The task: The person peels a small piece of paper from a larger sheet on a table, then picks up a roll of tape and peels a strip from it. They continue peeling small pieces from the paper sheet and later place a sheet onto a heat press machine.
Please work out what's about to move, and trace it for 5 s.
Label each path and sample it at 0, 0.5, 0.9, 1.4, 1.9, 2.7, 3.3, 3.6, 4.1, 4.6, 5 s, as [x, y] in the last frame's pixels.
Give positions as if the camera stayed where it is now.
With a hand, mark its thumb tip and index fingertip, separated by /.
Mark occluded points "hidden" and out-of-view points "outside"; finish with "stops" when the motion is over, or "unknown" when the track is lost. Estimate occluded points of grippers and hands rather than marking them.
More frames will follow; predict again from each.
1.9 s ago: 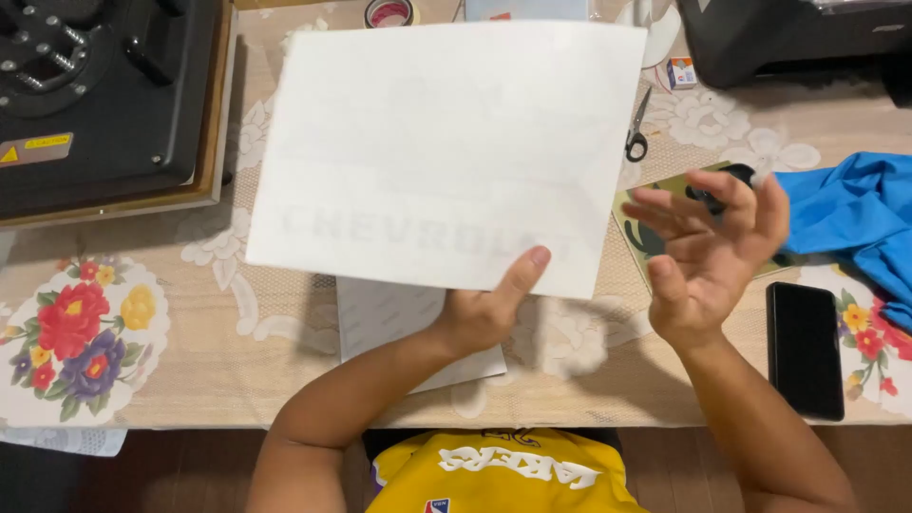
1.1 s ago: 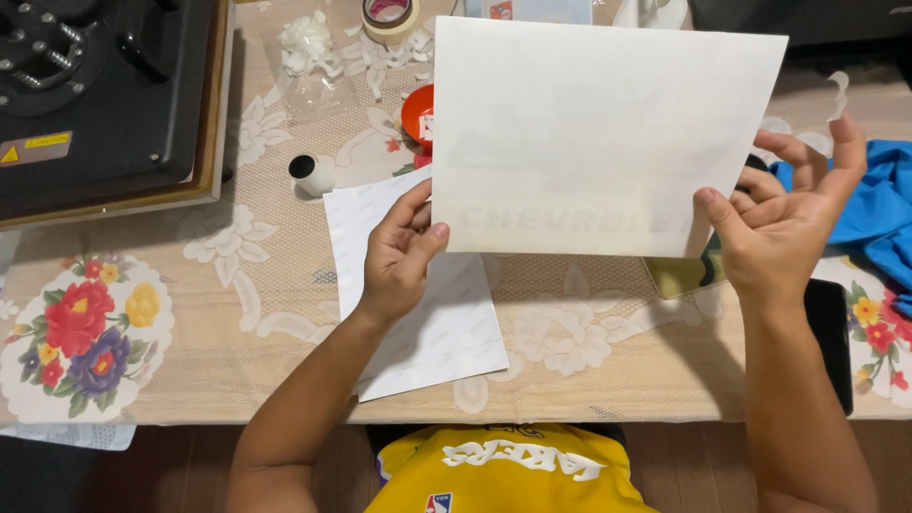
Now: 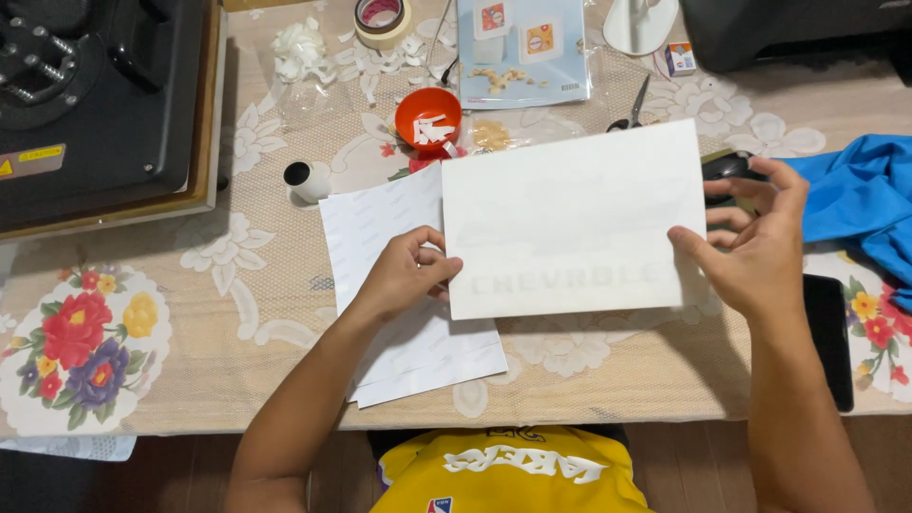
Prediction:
white sheet with faint Chevrolet print: [573, 221] [550, 253] stops
small curled strip of tape: [741, 155] [656, 189] [623, 194] [572, 206] [593, 213] [547, 220] [546, 221] [547, 223] [550, 223] [555, 223] [560, 224]
short white strip of tape: [450, 150] [450, 150] [450, 150] hidden hidden [526, 219] [526, 212] [531, 213] [534, 219] stops
left hand: [459, 260]/[444, 260] [459, 282]/[440, 287] [431, 203]/[421, 206] [450, 145]/[456, 146] [473, 161]/[479, 155] [515, 218]/[530, 207] [522, 226]/[513, 195] stops
right hand: [679, 230]/[750, 169] [632, 255]/[673, 195] [621, 222]/[636, 192] [575, 213]/[586, 207] [576, 216]/[598, 215] [539, 230]/[566, 212] [537, 234]/[566, 215] [540, 234]/[571, 217] stops

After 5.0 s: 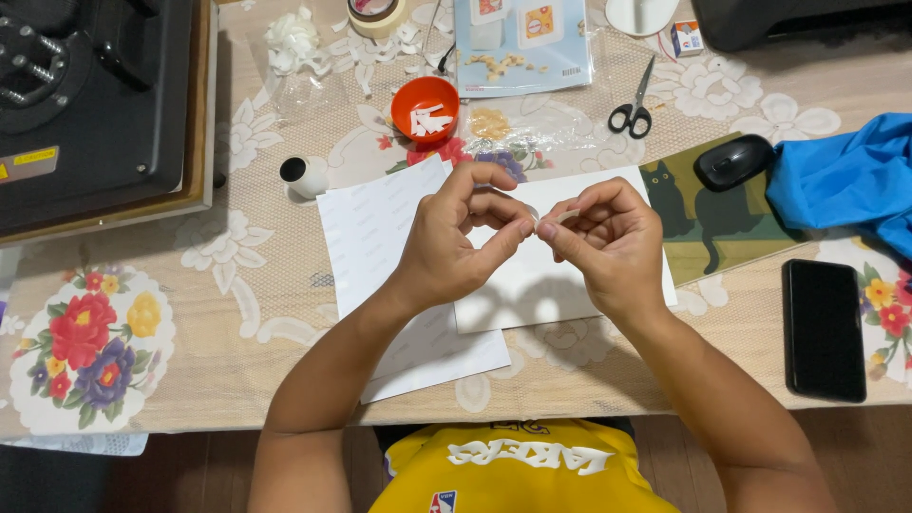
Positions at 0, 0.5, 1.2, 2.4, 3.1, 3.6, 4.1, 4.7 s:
small curled strip of tape: [561, 217] [560, 216] [564, 217] [567, 218] [560, 223] [561, 220] [544, 229] [557, 226]
left hand: [522, 225]/[512, 189] [522, 225]/[512, 189] [526, 226]/[515, 188] [529, 230]/[522, 191] [535, 243]/[526, 194] [534, 241]/[511, 194] [531, 237]/[496, 191] [551, 241]/[553, 223]
right hand: [544, 227]/[576, 211] [542, 229]/[577, 213] [547, 228]/[578, 211] [547, 229]/[584, 212] [544, 238]/[578, 222] [551, 231]/[581, 228] [555, 230]/[577, 235] [565, 231]/[584, 235]

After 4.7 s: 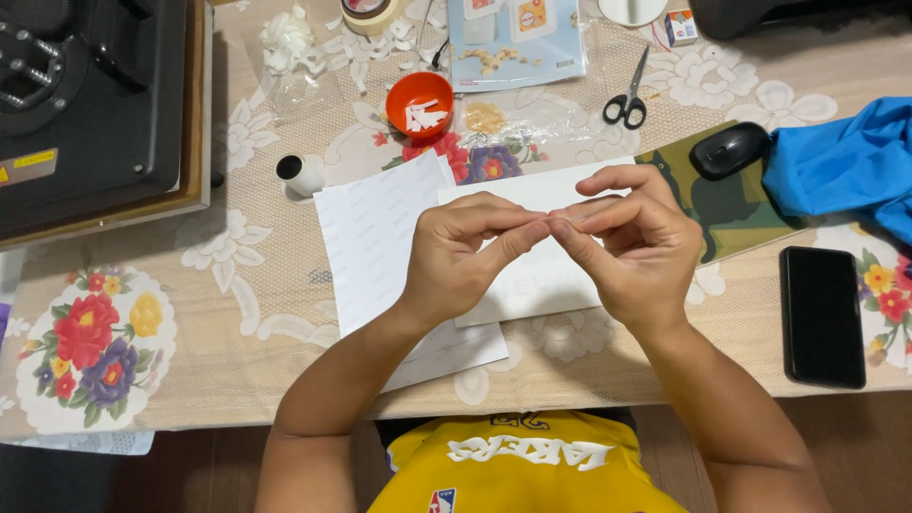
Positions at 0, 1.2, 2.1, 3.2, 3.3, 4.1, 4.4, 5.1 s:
small curled strip of tape: [550, 217] [556, 235] [556, 242] [553, 246] [552, 245] [552, 245] [545, 235] [540, 255]
left hand: [544, 232]/[545, 214] [539, 233]/[549, 235] [536, 240]/[545, 244] [546, 247]/[546, 243] [543, 241]/[546, 244] [532, 240]/[546, 249] [522, 231]/[529, 234] [527, 245]/[533, 252]
right hand: [558, 222]/[577, 225] [569, 228]/[604, 215] [570, 242]/[591, 196] [561, 251]/[581, 208] [561, 249]/[584, 206] [565, 245]/[589, 206] [563, 239]/[588, 198] [549, 262]/[568, 209]

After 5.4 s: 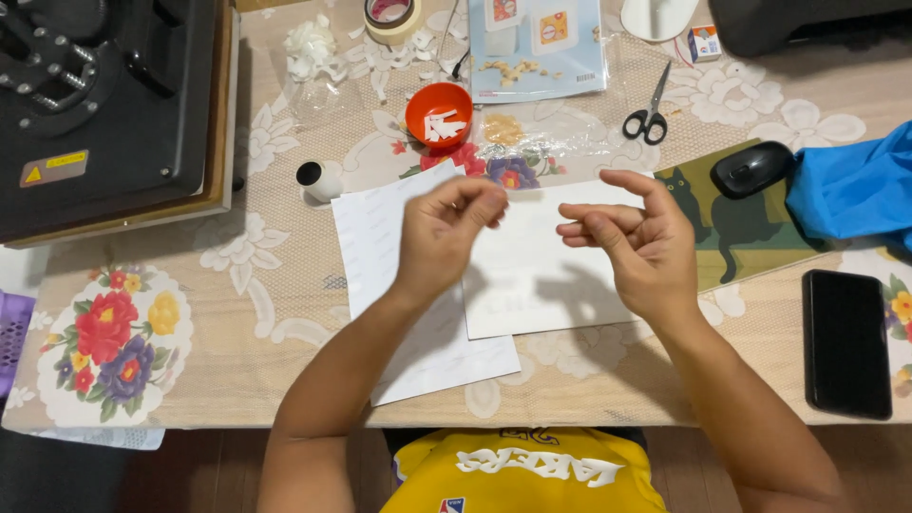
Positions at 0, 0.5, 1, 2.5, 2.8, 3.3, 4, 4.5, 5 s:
white sheet with faint Chevrolet print: [573, 255] [573, 255] [573, 255] [594, 222] [609, 101] [572, 69] [469, 81] [442, 94] [458, 96]
small curled strip of tape: [522, 195] [433, 113] hidden hidden hidden hidden hidden hidden hidden
left hand: [502, 193]/[506, 194] [436, 106]/[435, 100] [412, 74]/[414, 76] [549, 174]/[524, 145] [536, 476]/[579, 392] [569, 210]/[561, 175] [555, 212]/[525, 162] [535, 215]/[509, 173] [537, 216]/[481, 157]
right hand: [593, 216]/[603, 178] [583, 217]/[601, 183] [613, 196]/[633, 169] [698, 167]/[717, 140] [700, 180]/[762, 138] [602, 227]/[685, 156] [583, 189]/[580, 179] [549, 199]/[545, 190] [554, 201]/[555, 197]

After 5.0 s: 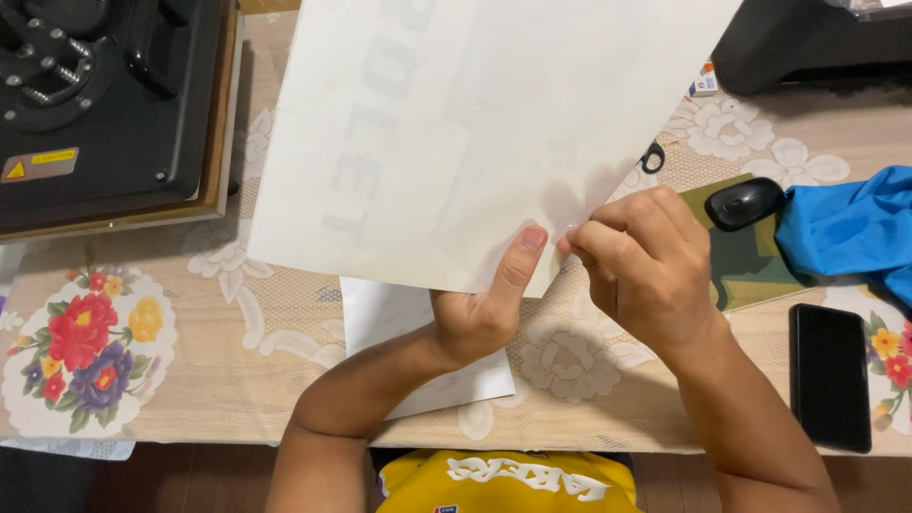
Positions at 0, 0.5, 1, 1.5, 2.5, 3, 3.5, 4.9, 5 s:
white sheet with faint Chevrolet print: [473, 121] [465, 119] [466, 120] [468, 122] [465, 124] [472, 119] [464, 122] [493, 124] [486, 124]
left hand: [545, 245]/[491, 183] [547, 245]/[494, 182] [540, 241]/[489, 176] [535, 249]/[484, 184] [526, 249]/[487, 190] [531, 243]/[519, 197] [532, 239]/[528, 199] [547, 254]/[540, 206] [547, 254]/[545, 215]
right hand: [567, 233]/[566, 228] [564, 235]/[563, 228] [562, 238]/[565, 230] [564, 249]/[567, 247] [569, 244]/[571, 242] [586, 237]/[581, 235] [591, 229]/[578, 231] [617, 227]/[618, 255] [618, 229]/[618, 249]

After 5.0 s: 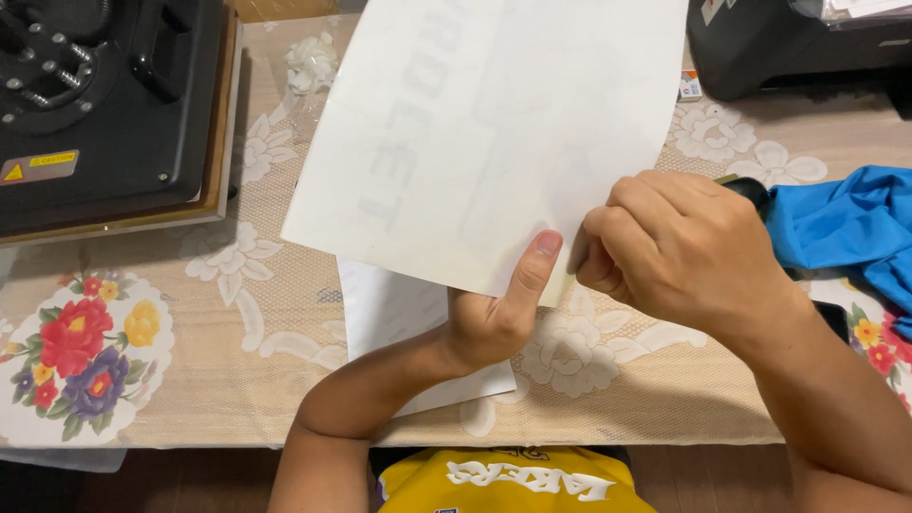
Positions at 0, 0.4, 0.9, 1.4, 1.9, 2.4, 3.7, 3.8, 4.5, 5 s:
white sheet with faint Chevrolet print: [492, 121] [493, 121] [505, 123] [493, 126] [509, 124] [506, 123] [570, 154] [580, 156] [590, 162] [626, 182]
small white tab of tape: hidden hidden hidden hidden hidden hidden [611, 289] [613, 293] [622, 308] [621, 309]
left hand: [552, 244]/[549, 208] [553, 241]/[557, 203] [554, 243]/[552, 207] [553, 240]/[553, 199] [550, 241]/[547, 203] [547, 234]/[549, 196] [566, 223]/[569, 222] [566, 224]/[574, 212] [566, 227]/[572, 202] [559, 229]/[572, 190]
right hand: [619, 219]/[620, 238] [595, 232]/[603, 235] [615, 221]/[620, 244] [607, 226]/[612, 235] [604, 224]/[619, 246] [603, 237]/[601, 237] [631, 277]/[642, 283] [638, 280]/[644, 288] [628, 318]/[659, 317] [644, 312]/[636, 314]

